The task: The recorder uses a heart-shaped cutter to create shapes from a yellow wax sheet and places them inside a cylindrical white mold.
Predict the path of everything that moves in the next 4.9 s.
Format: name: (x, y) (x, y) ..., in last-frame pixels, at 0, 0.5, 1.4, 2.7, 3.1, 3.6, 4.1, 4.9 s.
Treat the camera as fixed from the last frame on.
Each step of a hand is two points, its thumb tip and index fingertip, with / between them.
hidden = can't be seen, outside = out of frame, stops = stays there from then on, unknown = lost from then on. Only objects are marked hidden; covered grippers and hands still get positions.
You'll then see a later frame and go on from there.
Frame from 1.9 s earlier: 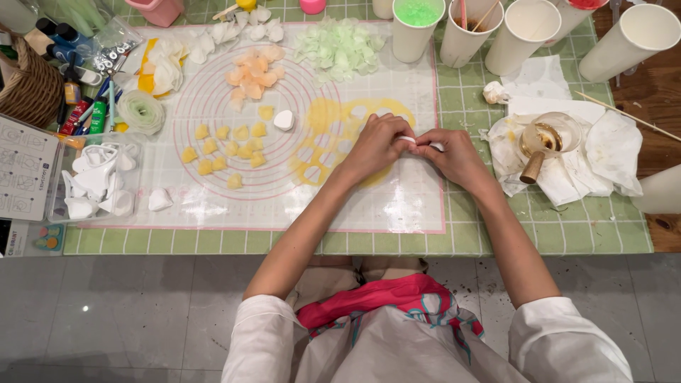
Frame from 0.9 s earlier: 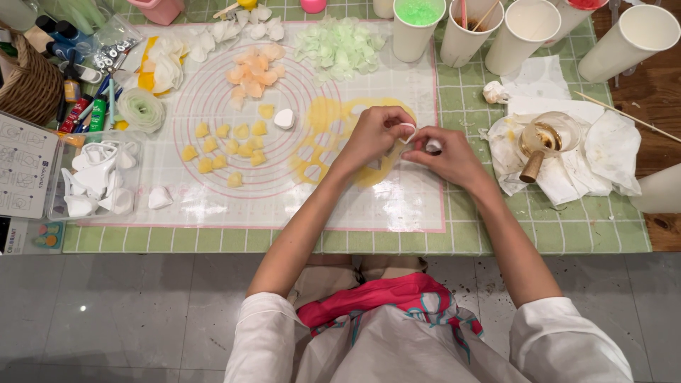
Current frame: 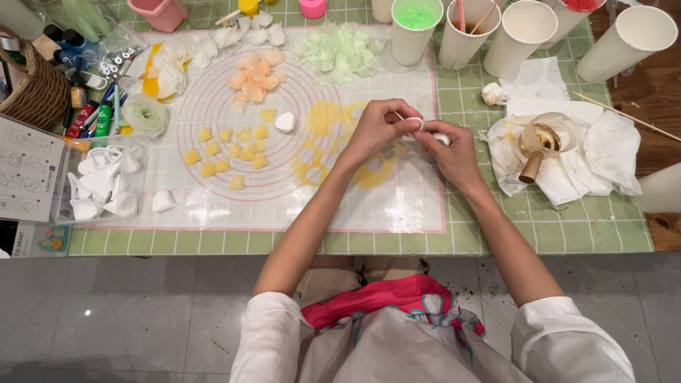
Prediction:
white heart-shaped cutter: (414, 124) (408, 124) (409, 135) (384, 112) (371, 110) (371, 113) (371, 120) (326, 140)
white mold half (base): (441, 139) (442, 144) (443, 141) (421, 122) (407, 121) (412, 122) (417, 123) (395, 142)
yellow wax heart cutout: hidden hidden hidden (402, 117) (389, 116) hidden hidden (370, 119)
left hand: (418, 124)/(417, 122) (419, 127)/(417, 129) (410, 124)/(414, 125) (387, 113)/(388, 106) (376, 111)/(374, 104) (377, 114)/(374, 111) (382, 114)/(376, 110) (346, 122)/(342, 114)
right hand: (417, 134)/(415, 129) (416, 136)/(416, 129) (424, 132)/(418, 132) (394, 126)/(390, 100) (379, 122)/(377, 99) (381, 131)/(377, 106) (389, 118)/(384, 116) (384, 119)/(374, 122)

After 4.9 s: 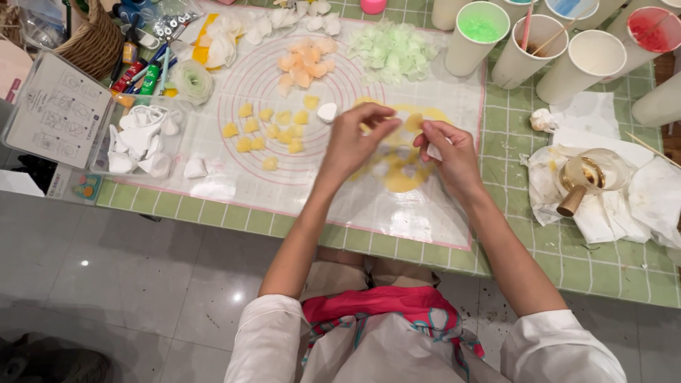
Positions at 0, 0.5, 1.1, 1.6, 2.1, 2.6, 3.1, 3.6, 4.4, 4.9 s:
white heart-shaped cutter: (371, 137) (341, 146) stops
white mold half (base): (434, 151) (429, 148) (430, 139) (424, 130) (422, 133) (421, 132) (427, 133) (435, 133) (451, 134) (451, 135)
white mold half (lid): (327, 112) (327, 112) (327, 112) (327, 112) (327, 112) (369, 117) (426, 125) (435, 128) (453, 125) (451, 128)
yellow wax heart cutout: (414, 123) (426, 152) (430, 140) (422, 133) (420, 136) (421, 131) hidden hidden hidden hidden
left hand: (390, 123)/(389, 114) (425, 145)/(418, 141) (427, 137)/(424, 129) (420, 126)/(419, 123) (416, 127)/(415, 124) (337, 120)/(334, 100) (426, 144)/(440, 86) (432, 146)/(452, 98) (449, 143)/(448, 125) (453, 139)/(446, 129)
right hand: (428, 126)/(418, 127) (467, 109)/(412, 111) (429, 147)/(420, 104) (429, 136)/(419, 108) (427, 135)/(414, 118) (438, 125)/(414, 119) (447, 123)/(423, 117) (448, 121)/(428, 115) (458, 141)/(457, 100) (462, 137)/(451, 118)

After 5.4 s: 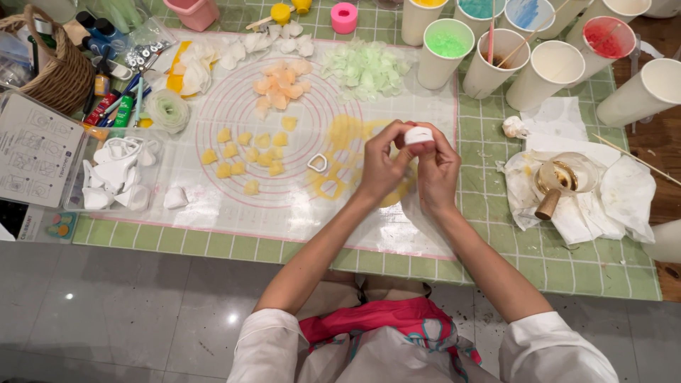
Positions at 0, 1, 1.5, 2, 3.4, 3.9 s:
white mold half (base): (419, 139) (414, 142) (436, 143) (441, 135) (403, 141) (428, 148)
white mold half (lid): (418, 133) (414, 136) (440, 137) (441, 129) hidden (321, 135)
left hand: (425, 146)/(416, 138) (420, 139)/(417, 138) (449, 139)/(436, 143) (448, 139)/(442, 131) (336, 125)/(326, 119) (376, 170)/(376, 168)
right hand: (427, 141)/(414, 125) (418, 145)/(417, 125) (447, 144)/(438, 128) (445, 144)/(444, 120) (418, 136)/(400, 127) (447, 123)/(429, 139)

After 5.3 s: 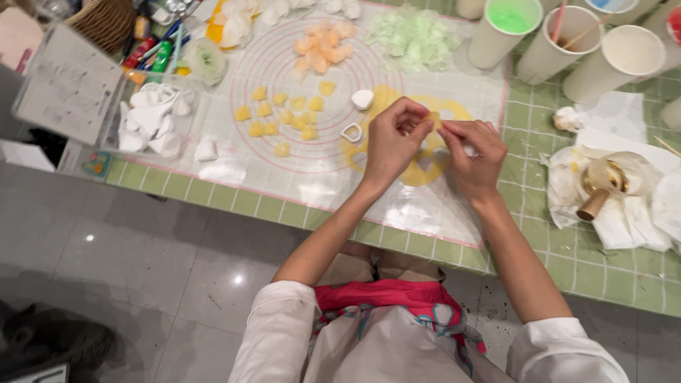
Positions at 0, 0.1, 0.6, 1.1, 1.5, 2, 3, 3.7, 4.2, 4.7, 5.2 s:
white heart-shaped cutter: (351, 133) (351, 133) (351, 133) (351, 133) (351, 133) (351, 133) (432, 172) stops
white mold half (base): (469, 150) (468, 150) (468, 152) (464, 154) (466, 151) (518, 155) (480, 186) hidden hidden hidden hidden
yellow wax heart cutout: (434, 121) (433, 121) (429, 124) (315, 134) (241, 140) (246, 138) (257, 133) stops
left hand: (431, 122)/(425, 117) (431, 121)/(425, 116) (430, 124)/(424, 120) (332, 118)/(329, 115) (236, 136)/(232, 139) (293, 118)/(292, 113) (435, 188)/(432, 164) (433, 194)/(429, 166) (424, 184)/(431, 165) (421, 178)/(422, 168) (421, 176)/(421, 174)
right hand: (442, 129)/(445, 123) (441, 129)/(444, 125) (440, 132)/(443, 127) (437, 138)/(439, 118) (441, 131)/(439, 123) (491, 134)/(488, 128) (453, 181)/(450, 170) (439, 185)/(436, 167) (435, 181)/(436, 169) stops

